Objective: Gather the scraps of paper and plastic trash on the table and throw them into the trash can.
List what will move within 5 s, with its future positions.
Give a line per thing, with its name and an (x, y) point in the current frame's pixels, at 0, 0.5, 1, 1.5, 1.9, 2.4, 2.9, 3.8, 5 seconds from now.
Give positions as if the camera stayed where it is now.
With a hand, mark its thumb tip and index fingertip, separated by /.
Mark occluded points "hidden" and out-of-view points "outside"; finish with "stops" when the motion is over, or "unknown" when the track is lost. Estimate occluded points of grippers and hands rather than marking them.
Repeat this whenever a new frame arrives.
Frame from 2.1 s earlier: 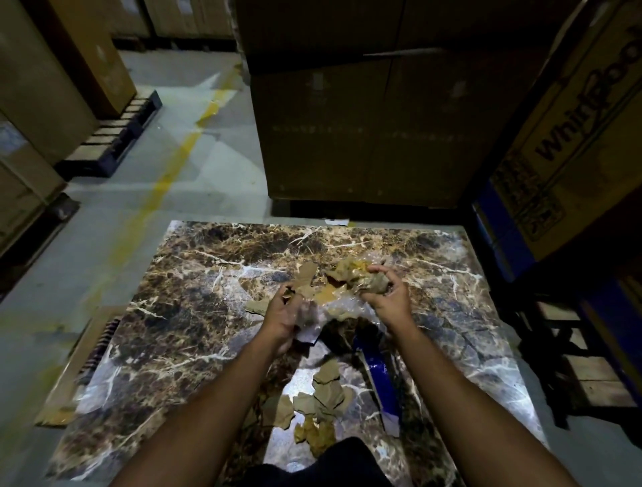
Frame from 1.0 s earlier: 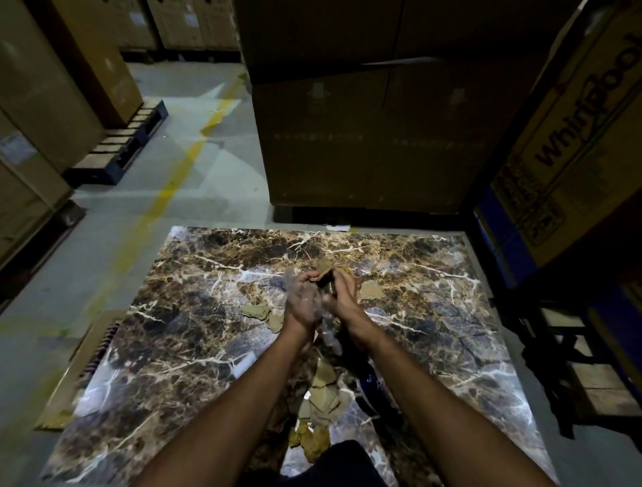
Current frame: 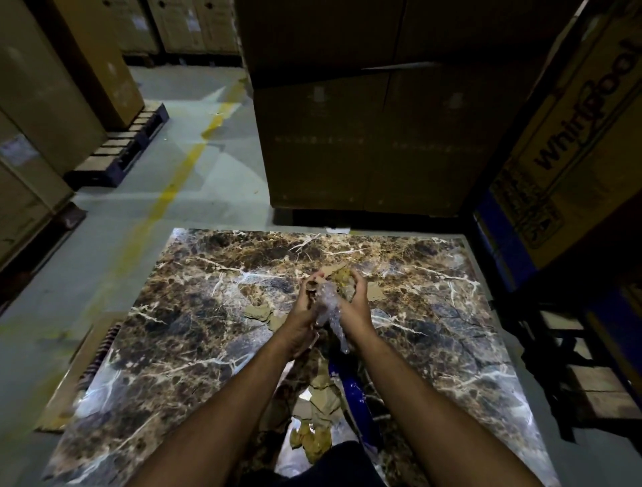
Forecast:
bundle of plastic wrap and cardboard scraps: (330, 296) (320, 299) (315, 269) (198, 289) outside outside outside outside outside
left hand: (336, 296)/(322, 276) (327, 294)/(313, 279) (310, 267)/(304, 244) (194, 283)/(170, 263) outside outside outside outside outside
right hand: (325, 289)/(349, 267) (315, 289)/(318, 277) (309, 264)/(310, 251) (194, 284)/(186, 272) outside outside outside outside outside

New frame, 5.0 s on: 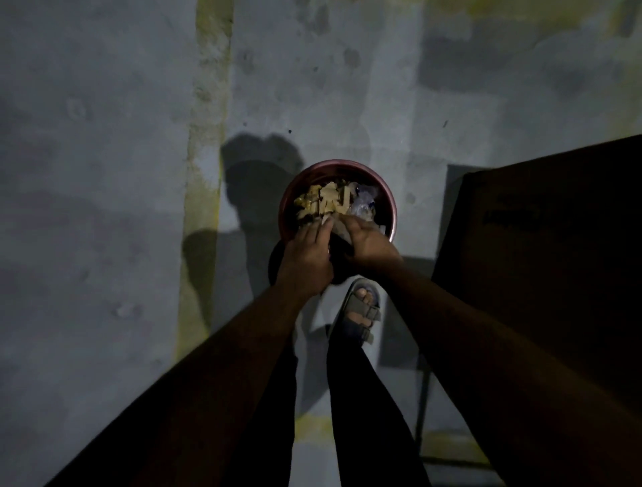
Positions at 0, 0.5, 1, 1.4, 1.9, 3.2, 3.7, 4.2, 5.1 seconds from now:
left hand: (330, 260)/(325, 221) (417, 384)/(416, 274) unknown
right hand: (330, 251)/(342, 215) (459, 424)/(485, 326) unknown

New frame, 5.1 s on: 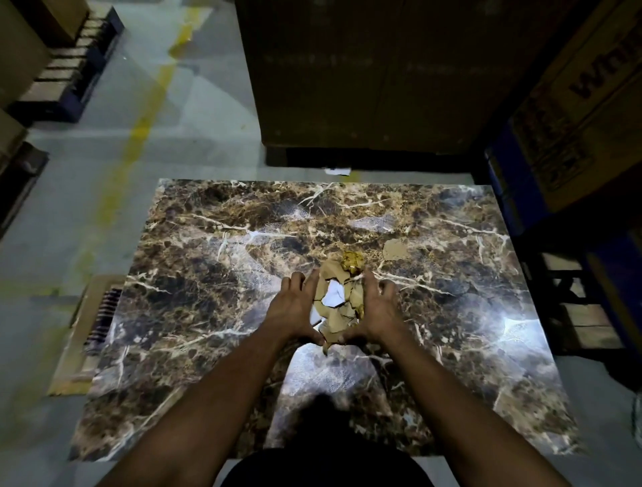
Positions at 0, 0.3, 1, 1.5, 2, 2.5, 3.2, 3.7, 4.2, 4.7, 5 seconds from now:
pile of cardboard and yellow tape scraps: (338, 299) (335, 293) (331, 296) (376, 277) (375, 271) (356, 277) (424, 289) (429, 293) (359, 299) (256, 384) outside
square white paper scrap: (315, 315) (321, 315) (319, 297) (302, 273) (326, 284) (315, 279) (389, 246) (355, 276) (312, 314) (234, 405) outside
crumpled yellow tape ball: (352, 261) (352, 261) (352, 261) (385, 252) (374, 245) (366, 250) hidden hidden hidden hidden hidden
left hand: (327, 346)/(316, 268) (327, 341)/(323, 263) (329, 307)/(329, 296) (320, 279)/(309, 263) (337, 302)/(331, 272) (332, 286)/(319, 276) (384, 252)/(398, 218) (397, 257)/(390, 240) (314, 283)/(323, 282) (221, 365)/(246, 345) outside
right hand: (337, 338)/(368, 265) (339, 332)/(339, 250) (327, 309)/(332, 291) (375, 281)/(380, 265) (370, 287)/(368, 265) (355, 303)/(344, 280) (417, 294)/(418, 283) (423, 299)/(420, 287) (357, 295)/(369, 294) (251, 374)/(252, 362) outside

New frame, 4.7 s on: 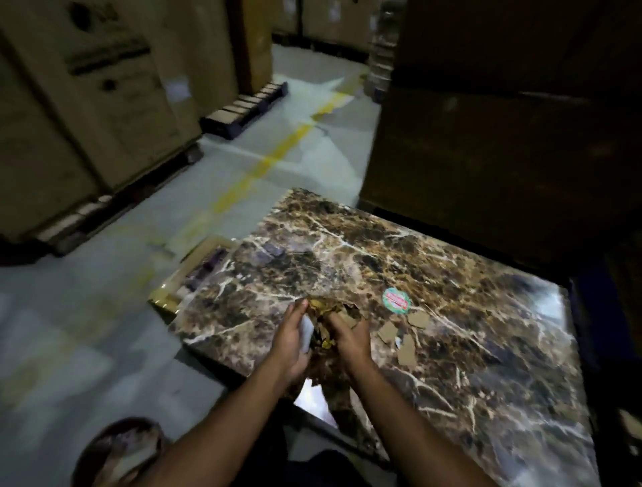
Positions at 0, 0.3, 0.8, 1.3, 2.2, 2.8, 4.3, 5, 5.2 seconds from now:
pile of cardboard and yellow tape scraps: (329, 321) (229, 371) outside (93, 472) (81, 475) (81, 475) hidden hidden hidden
square white paper scrap: (306, 331) (197, 405) outside outside outside outside hidden hidden hidden
few torn cardboard pieces: (407, 339) (407, 339) hidden hidden hidden hidden (399, 323) (391, 317) (389, 320)
torn brown cardboard piece: (387, 331) (387, 331) hidden hidden hidden hidden (380, 317) (382, 309) (383, 312)
left hand: (307, 302)/(322, 304) (192, 364)/(205, 351) outside outside (94, 486)/(87, 486) (17, 481)/(25, 474) (376, 335)/(378, 309) (388, 326)/(382, 310) (383, 322)/(384, 314)
right hand: (326, 316)/(328, 309) (231, 371)/(227, 364) outside (90, 476)/(103, 469) (117, 460)/(106, 454) (68, 462)/(66, 446) (387, 339)/(397, 328) (382, 337)/(399, 306) (379, 342)/(392, 304)

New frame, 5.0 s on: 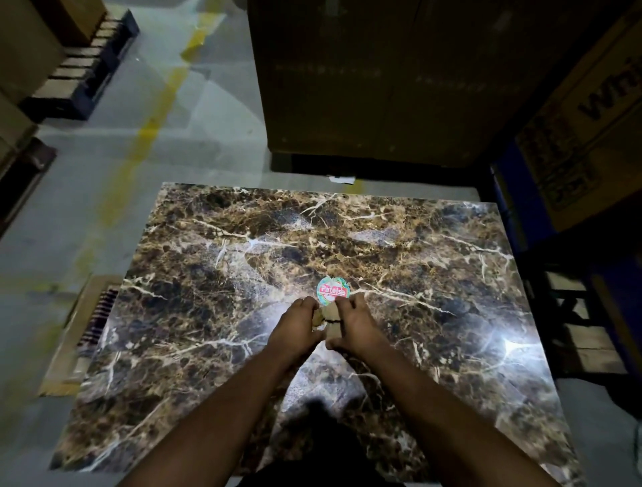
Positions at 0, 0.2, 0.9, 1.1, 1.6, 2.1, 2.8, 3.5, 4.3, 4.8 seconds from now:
few torn cardboard pieces: (332, 317) (330, 322) (328, 323) (328, 328) (355, 320) (387, 347) (431, 365) (365, 407) outside outside
torn brown cardboard piece: (318, 317) (319, 320) (326, 323) (328, 324) (334, 326) hidden hidden (291, 410) outside outside
left hand: (330, 334)/(319, 316) (324, 330)/(323, 318) (318, 327)/(326, 326) (316, 329)/(324, 324) (318, 336)/(326, 325) (345, 325)/(343, 323) (339, 343)/(331, 345) (282, 426)/(287, 404) outside outside
right hand: (328, 346)/(338, 298) (327, 352)/(329, 299) (328, 331)/(323, 321) (334, 333)/(332, 333) (362, 321)/(361, 314) (394, 349)/(394, 343) (448, 377)/(446, 366) (374, 425)/(372, 419) outside outside

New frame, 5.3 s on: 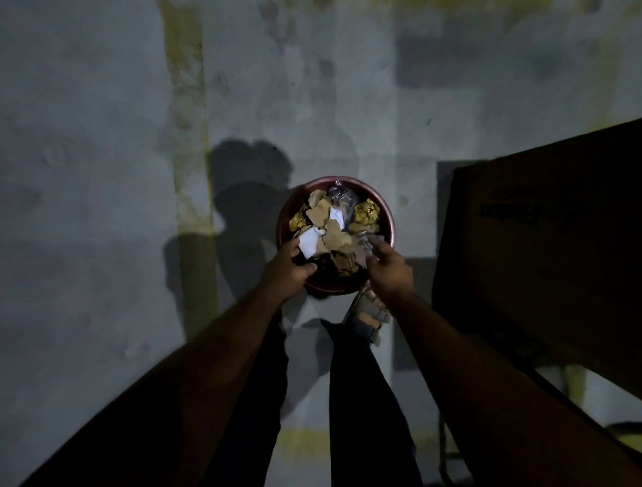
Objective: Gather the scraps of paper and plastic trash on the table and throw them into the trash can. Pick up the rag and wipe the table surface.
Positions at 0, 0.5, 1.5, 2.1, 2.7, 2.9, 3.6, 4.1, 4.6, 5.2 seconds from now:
left hand: (322, 267)/(300, 243) (398, 271)/(400, 244) unknown
right hand: (370, 254)/(369, 238) (485, 279)/(474, 269) unknown

